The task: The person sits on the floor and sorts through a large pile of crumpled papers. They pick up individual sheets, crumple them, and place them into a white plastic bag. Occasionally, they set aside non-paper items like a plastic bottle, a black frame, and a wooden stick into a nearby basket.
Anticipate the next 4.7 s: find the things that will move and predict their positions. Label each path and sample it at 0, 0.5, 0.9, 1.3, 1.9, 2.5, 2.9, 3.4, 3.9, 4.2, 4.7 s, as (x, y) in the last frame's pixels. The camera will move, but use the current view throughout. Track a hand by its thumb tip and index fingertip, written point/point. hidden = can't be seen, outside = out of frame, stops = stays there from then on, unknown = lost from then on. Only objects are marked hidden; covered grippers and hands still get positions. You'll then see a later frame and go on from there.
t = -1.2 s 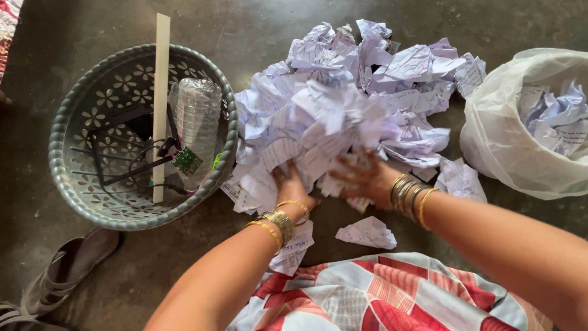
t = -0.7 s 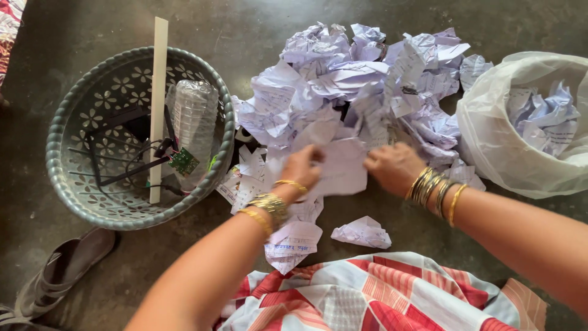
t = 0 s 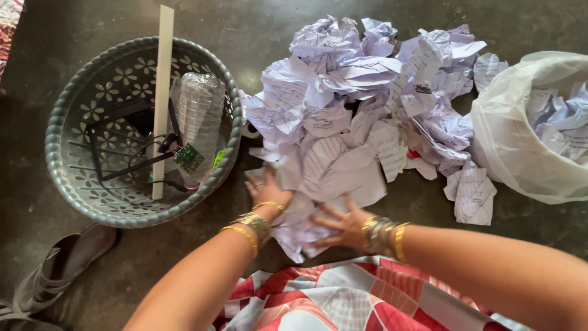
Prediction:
pile of crumpled papers: (354, 120) (355, 102) (356, 102) (364, 100) stops
creased lavender paper sheet: hidden (378, 142) (397, 120) (427, 103) (499, 100) (551, 98) (560, 99) (574, 102) stops
rounded handwritten paper sheet: hidden hidden hidden (407, 198) (407, 198) (407, 198) (407, 198) (407, 198) (385, 199) (397, 165) (459, 110)
left hand: (297, 185)/(265, 162) (335, 143)/(297, 138) (359, 129)/(318, 94) (415, 109)/(387, 68) (473, 107)/(470, 50) (476, 130)/(480, 99) (446, 127)/(455, 112) (410, 121)/(425, 115) (397, 132)/(410, 129) (397, 126)/(410, 124) (459, 101)/(450, 90)
right hand: (354, 244)/(312, 244) (390, 168)/(379, 159) (412, 124)/(403, 118) (434, 86)/(414, 85) (474, 47)/(442, 70) (571, 61)/(565, 75) (485, 137)/(490, 130) (424, 166)/(417, 161) (402, 221)/(372, 198) (408, 177)/(397, 157) (479, 89)/(463, 74)

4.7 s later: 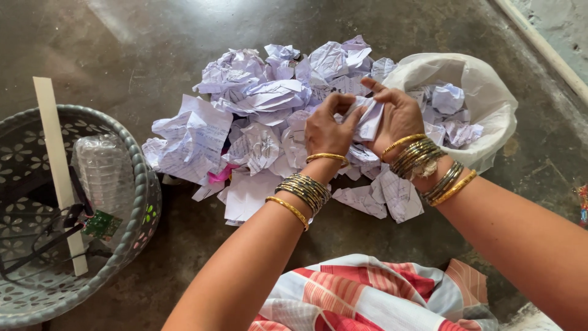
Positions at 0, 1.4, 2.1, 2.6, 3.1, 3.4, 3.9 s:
rounded handwritten paper sheet: (366, 118) (413, 115) (434, 112) (434, 112) hidden hidden hidden
torn lined paper scrap: (361, 199) (361, 199) (347, 192) (367, 147) (402, 109) (433, 110) (412, 115)
left hand: (365, 109)/(356, 100) (368, 147)/(386, 105) (338, 146)/(356, 135) (355, 139)/(358, 125) (388, 116)/(394, 102) (401, 135)/(407, 102) (389, 150)/(401, 106)
right hand: (377, 96)/(362, 84) (409, 125)/(404, 93) (359, 207)/(343, 187) (377, 135)/(362, 129) (407, 93)/(403, 85) (449, 99)/(447, 76) (408, 137)/(401, 114)

